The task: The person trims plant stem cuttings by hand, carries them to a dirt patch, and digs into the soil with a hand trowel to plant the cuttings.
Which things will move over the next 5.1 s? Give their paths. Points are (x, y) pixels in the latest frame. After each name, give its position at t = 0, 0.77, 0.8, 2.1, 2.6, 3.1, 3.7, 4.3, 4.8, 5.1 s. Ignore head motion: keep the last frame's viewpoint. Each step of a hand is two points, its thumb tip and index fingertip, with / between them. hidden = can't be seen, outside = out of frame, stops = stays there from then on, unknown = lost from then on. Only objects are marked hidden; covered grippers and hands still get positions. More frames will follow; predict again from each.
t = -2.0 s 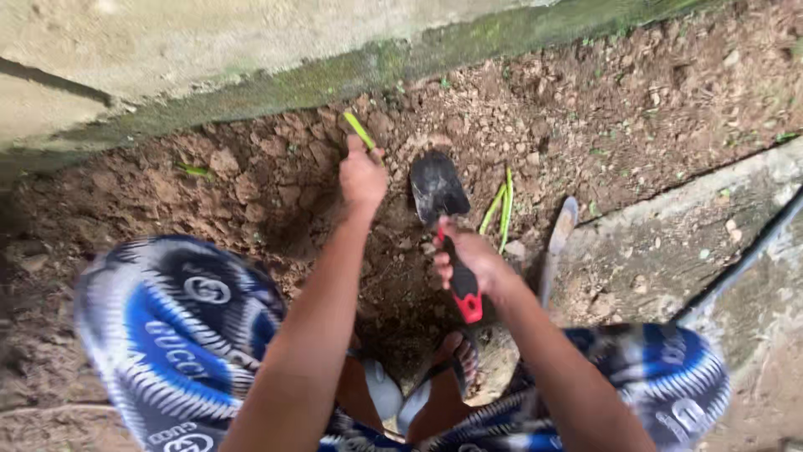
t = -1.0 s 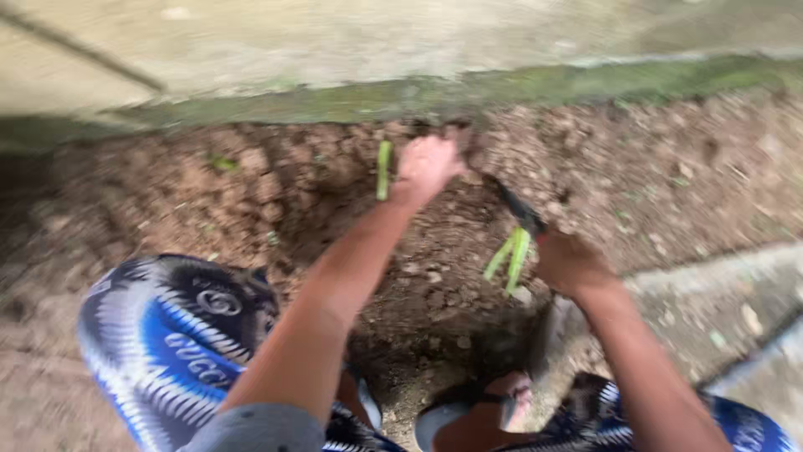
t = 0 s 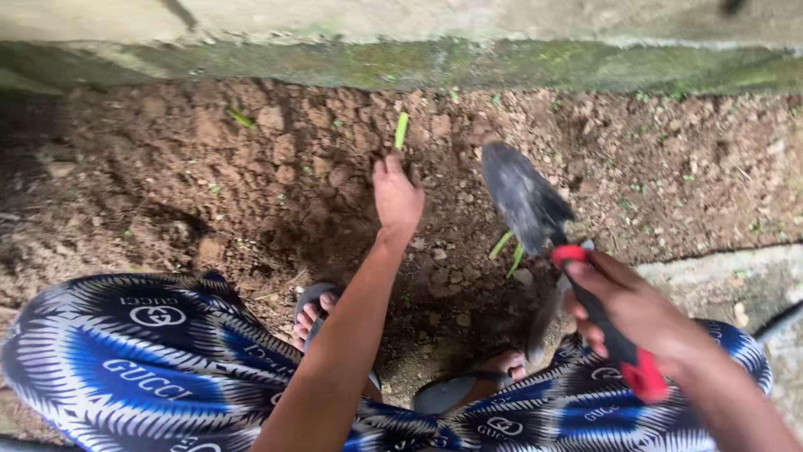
hand trowel with red and black handle: (567, 255) (540, 305) (531, 292) (625, 251) (636, 222) (574, 318) (541, 263) (492, 264) (561, 234) (571, 206)
single green stem cutting: (400, 136) (400, 136) (400, 136) (400, 136) (400, 136) (416, 167) hidden hidden hidden hidden
bunch of green stem cuttings: (509, 251) (509, 251) (509, 251) (519, 177) (519, 184) (439, 149) (439, 296) stops
left hand: (410, 172)/(395, 150) (450, 177)/(444, 163) (452, 175)/(446, 163) (501, 181)/(490, 179) (491, 197)/(488, 191) (432, 165)/(425, 151) (473, 268)/(459, 268) (448, 200)/(444, 172) (471, 171)/(439, 116) (467, 181)/(445, 122)
right hand: (573, 270)/(559, 268) (545, 286)/(524, 298) (540, 280)/(521, 293) (617, 249)/(615, 254) (634, 225)/(622, 225) (587, 308)/(562, 315) (539, 262)/(537, 262) (486, 251)/(482, 265) (566, 222)/(550, 235) (557, 206)/(562, 206)

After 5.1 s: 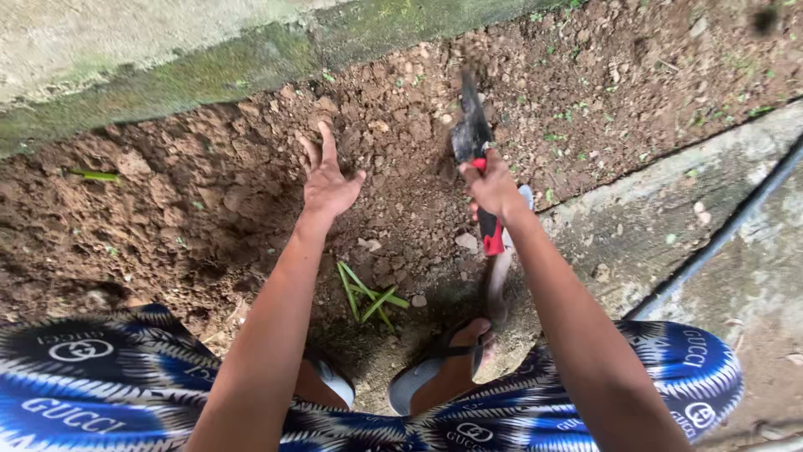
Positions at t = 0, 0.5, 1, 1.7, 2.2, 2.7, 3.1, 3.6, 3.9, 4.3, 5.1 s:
hand trowel with red and black handle: (478, 164) (449, 177) (469, 153) (349, 285) (396, 257) (428, 318) (399, 307) (396, 302) (417, 324) (406, 278) (418, 298)
left hand: (360, 171)/(314, 116) (341, 171)/(310, 128) (355, 180)/(311, 149) (312, 189)/(296, 176) (336, 149)/(333, 162) (491, 334)/(476, 324) (452, 322)/(422, 305) (461, 299)/(427, 295) (489, 316)/(451, 313) (462, 272)/(431, 266) (473, 298)/(439, 289)
right hand: (463, 169)/(471, 166) (468, 190)/(467, 167) (464, 174)/(466, 167) (344, 276)/(341, 293) (385, 261)/(388, 256) (417, 327)/(411, 324) (404, 313)/(384, 326) (389, 313)/(378, 333) (427, 335)/(403, 352) (403, 279)/(392, 302) (414, 298)/(409, 315)

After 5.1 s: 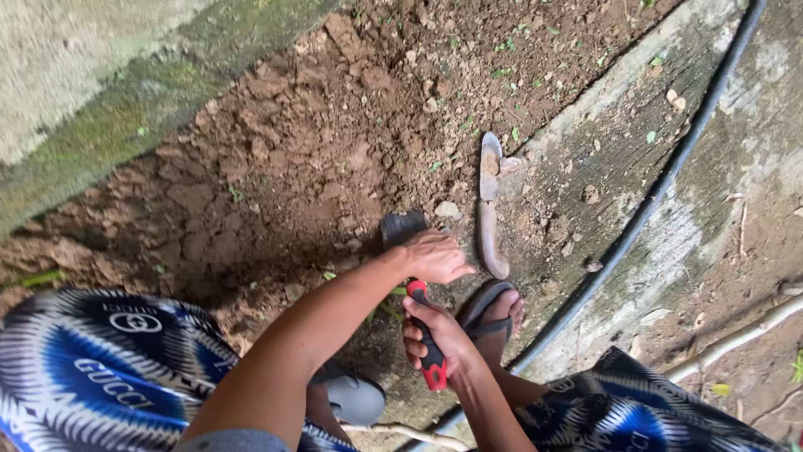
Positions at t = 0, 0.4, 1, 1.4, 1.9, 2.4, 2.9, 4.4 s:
hand trowel with red and black handle: (415, 288) (397, 259) (388, 278) (386, 254) (400, 248) (440, 268) (446, 231) (429, 247)
left hand: (471, 267)/(435, 269) (455, 212)/(434, 222) (447, 250)/(426, 256) (446, 219)/(417, 230) (305, 167)/(259, 127) (278, 181)/(236, 119) (262, 178)/(245, 122) (437, 242)/(445, 255)
right hand: (409, 293)/(410, 310) (383, 279)/(389, 288) (371, 287)/(376, 296) (369, 275)/(373, 281) (404, 244)/(406, 278) (432, 274)/(431, 283) (435, 243)/(450, 218) (457, 267)/(459, 296)

